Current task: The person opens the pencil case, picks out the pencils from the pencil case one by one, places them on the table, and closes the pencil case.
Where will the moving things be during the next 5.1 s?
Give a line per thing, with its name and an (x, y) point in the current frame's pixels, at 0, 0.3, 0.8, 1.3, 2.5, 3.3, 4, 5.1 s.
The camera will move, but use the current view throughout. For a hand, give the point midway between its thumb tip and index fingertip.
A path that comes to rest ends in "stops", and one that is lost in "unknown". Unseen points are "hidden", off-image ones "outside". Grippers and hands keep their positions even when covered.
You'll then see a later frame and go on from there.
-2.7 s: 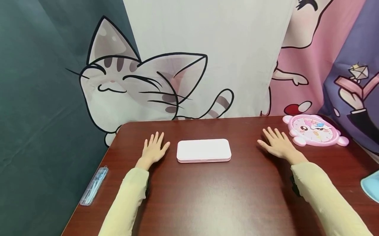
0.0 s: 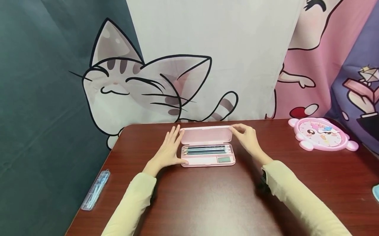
green pencil: hidden hidden (207, 147) (215, 145) (255, 139) stops
teal pencil: hidden hidden hidden hidden hidden hidden (206, 149) (226, 143)
right hand: (230, 129) (230, 138) (225, 150) (233, 142) (272, 138) (251, 134) (217, 152) (241, 142)

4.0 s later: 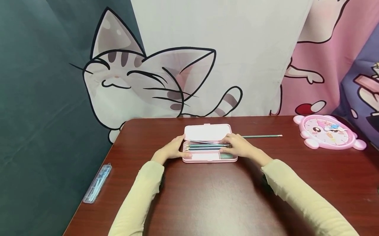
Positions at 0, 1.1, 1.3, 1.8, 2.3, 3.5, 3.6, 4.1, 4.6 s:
teal pencil: (208, 146) (229, 140) (244, 140) (260, 139) stops
dark blue pencil: hidden hidden hidden hidden hidden (210, 146) (212, 146) (231, 142) (259, 140)
right hand: (220, 149) (245, 139) (259, 139) (277, 140) (271, 138) (227, 146) (228, 145) (249, 141) (281, 142)

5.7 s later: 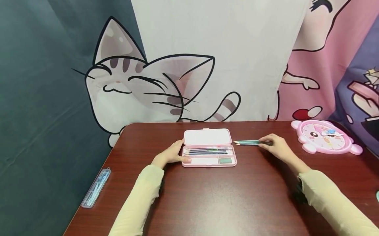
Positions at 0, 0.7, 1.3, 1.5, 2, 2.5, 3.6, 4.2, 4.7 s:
dark blue pencil: hidden (209, 150) (209, 150) (211, 149) (235, 143) (260, 146) stops
right hand: (260, 144) (221, 151) (226, 150) (227, 148) (250, 143) (278, 148) (236, 148) (224, 156) (232, 148)

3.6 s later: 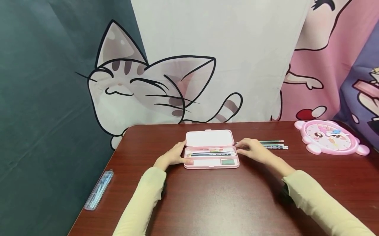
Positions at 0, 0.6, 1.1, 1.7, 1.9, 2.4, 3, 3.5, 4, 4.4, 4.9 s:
dark blue pencil: (210, 153) (211, 153) (217, 151) (243, 145) (252, 144) (264, 148) stops
right hand: (238, 149) (227, 157) (234, 149) (261, 146) (270, 146) (284, 151) (283, 151) (252, 150) (225, 154) (225, 156) (233, 151)

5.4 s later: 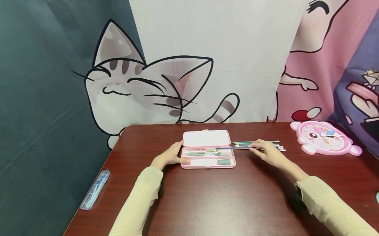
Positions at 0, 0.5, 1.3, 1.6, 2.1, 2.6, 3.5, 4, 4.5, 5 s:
dark blue pencil: (233, 148) (257, 149) (260, 151) stops
green pencil: (207, 155) (207, 155) (207, 155) (207, 155) (207, 155) (209, 154) (249, 149) (262, 153) stops
right hand: (251, 150) (275, 153) (276, 152) (262, 151) (225, 155) (225, 155) (265, 151) (281, 155) (274, 154) (236, 137)

